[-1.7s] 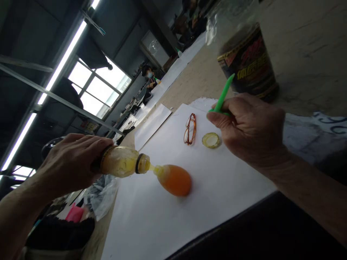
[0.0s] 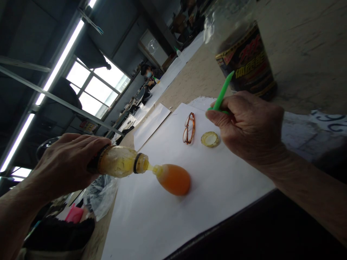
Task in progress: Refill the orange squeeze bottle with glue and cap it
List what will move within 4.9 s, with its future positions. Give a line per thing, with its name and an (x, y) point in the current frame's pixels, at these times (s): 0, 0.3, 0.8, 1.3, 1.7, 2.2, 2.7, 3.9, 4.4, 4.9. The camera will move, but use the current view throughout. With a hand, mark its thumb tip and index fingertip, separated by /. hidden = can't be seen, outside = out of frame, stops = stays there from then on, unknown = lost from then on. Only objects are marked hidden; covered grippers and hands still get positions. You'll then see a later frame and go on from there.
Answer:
clear plastic glue bottle with dark label: (110, 160) (109, 158) (108, 158) (108, 158) (108, 159) (108, 159) (110, 159) (111, 159) (113, 163) (115, 165)
left hand: (104, 158)/(111, 146) (104, 157)/(110, 145) (102, 157)/(109, 145) (103, 157)/(109, 145) (102, 157)/(109, 145) (103, 157)/(109, 145) (103, 158)/(110, 146) (99, 157)/(109, 146) (102, 162)/(110, 148) (105, 166)/(111, 152)

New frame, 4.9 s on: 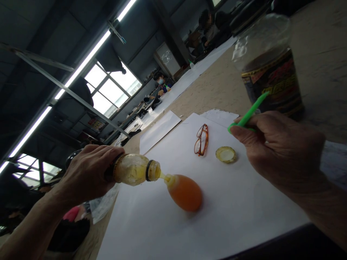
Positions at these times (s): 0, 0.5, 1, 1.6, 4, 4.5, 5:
clear plastic glue bottle with dark label: (126, 168) (126, 168) (126, 166) (129, 169) (134, 173) (138, 176) (138, 179)
left hand: (116, 168)/(124, 154) (114, 169)/(123, 154) (113, 166)/(123, 152) (113, 170)/(123, 155) (121, 178)/(128, 160) (128, 181)/(133, 165) (127, 185)/(133, 167)

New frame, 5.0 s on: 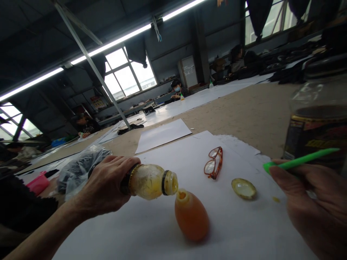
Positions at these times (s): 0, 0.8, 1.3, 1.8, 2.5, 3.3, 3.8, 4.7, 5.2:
clear plastic glue bottle with dark label: (142, 180) (141, 180) (137, 172) (142, 180) (133, 171) (143, 182) (133, 168) (141, 183) (132, 172)
left hand: (127, 183)/(141, 166) (127, 181)/(141, 165) (125, 174)/(139, 157) (127, 181)/(142, 166) (120, 172)/(134, 156) (127, 182)/(142, 167) (121, 170)/(133, 154) (127, 184)/(140, 168) (118, 177)/(131, 156)

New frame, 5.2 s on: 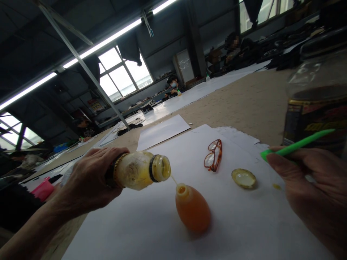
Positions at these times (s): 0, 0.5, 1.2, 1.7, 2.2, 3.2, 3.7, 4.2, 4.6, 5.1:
clear plastic glue bottle with dark label: (130, 170) (136, 176) (140, 180) (137, 176) (138, 176) (135, 177) (138, 180) (130, 170) (137, 182) (137, 188)
left hand: (117, 177)/(128, 155) (122, 180)/(135, 160) (127, 180)/(139, 165) (124, 177)/(136, 160) (124, 178)/(136, 161) (122, 178)/(134, 162) (124, 182)/(136, 166) (118, 176)/(129, 157) (122, 185)/(134, 166) (124, 189)/(135, 172)

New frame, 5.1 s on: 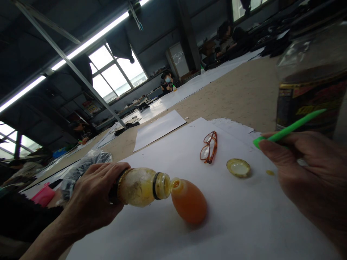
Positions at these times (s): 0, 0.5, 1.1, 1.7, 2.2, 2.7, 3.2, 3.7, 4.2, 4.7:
clear plastic glue bottle with dark label: (133, 186) (133, 172) (138, 181) (110, 155) (135, 183) (135, 184) (103, 141) (134, 178) (136, 185) (92, 154)
left hand: (119, 188)/(129, 170) (123, 179)/(131, 159) (124, 188)/(134, 169) (112, 171)/(109, 144) (123, 189)/(131, 168) (121, 190)/(129, 171) (113, 160)/(103, 134) (124, 185)/(130, 164) (122, 192)/(130, 172) (102, 175)/(96, 144)

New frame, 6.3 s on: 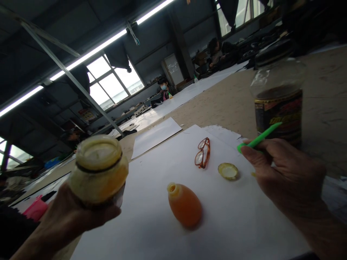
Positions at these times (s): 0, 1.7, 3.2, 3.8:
clear plastic glue bottle with dark label: hidden (98, 150) (136, 184) (147, 154)

